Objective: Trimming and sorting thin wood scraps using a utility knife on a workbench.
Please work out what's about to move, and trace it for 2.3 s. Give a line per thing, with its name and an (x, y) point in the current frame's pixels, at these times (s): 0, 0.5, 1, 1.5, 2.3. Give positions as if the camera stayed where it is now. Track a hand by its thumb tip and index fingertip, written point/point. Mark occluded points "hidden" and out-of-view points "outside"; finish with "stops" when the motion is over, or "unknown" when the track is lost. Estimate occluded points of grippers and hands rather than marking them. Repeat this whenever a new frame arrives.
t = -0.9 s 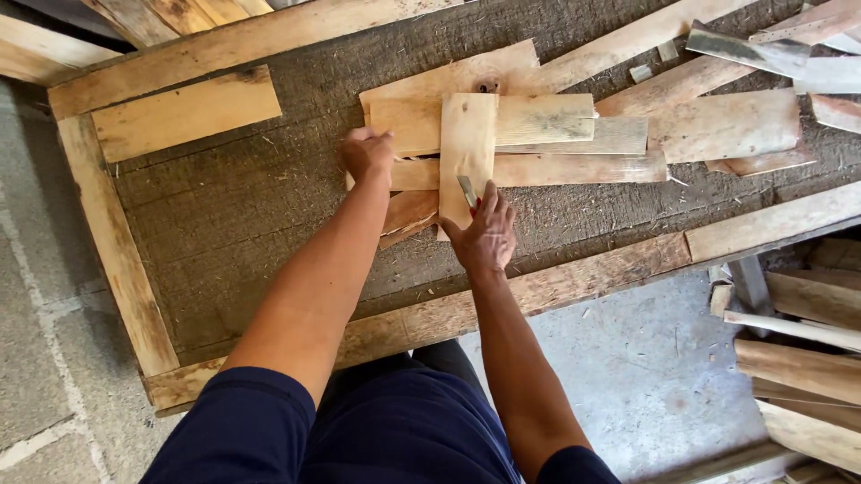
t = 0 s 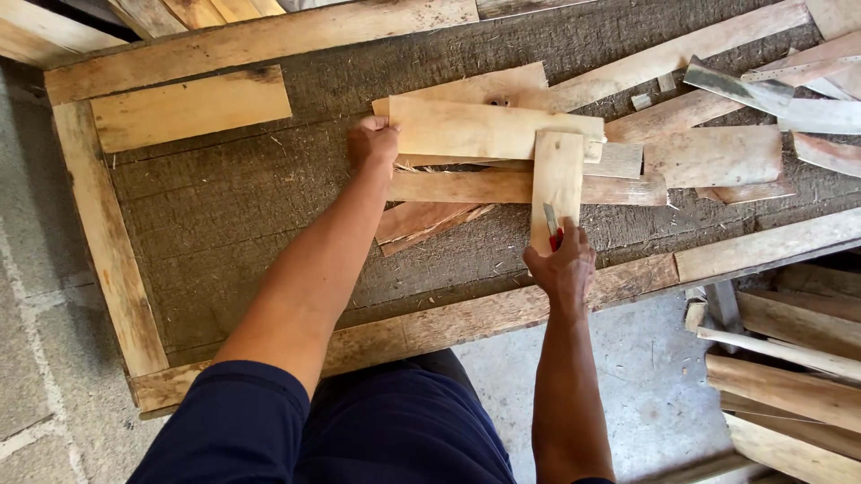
long pale wood veneer strip: (495, 130) (417, 151) (392, 213) (373, 216) (375, 221)
short pale wood veneer piece: (557, 191) (618, 218) (356, 235) (343, 231) (345, 234)
red utility knife: (554, 233) (605, 266) (378, 251) (364, 240) (369, 240)
left hand: (396, 128)/(392, 128) (298, 176)/(295, 173) (289, 241)/(294, 230) (284, 247)/(286, 235) (292, 255)/(289, 243)
right hand: (532, 253)/(567, 220) (572, 281)/(618, 249) (390, 265)/(362, 225) (383, 255)/(347, 219) (383, 253)/(351, 209)

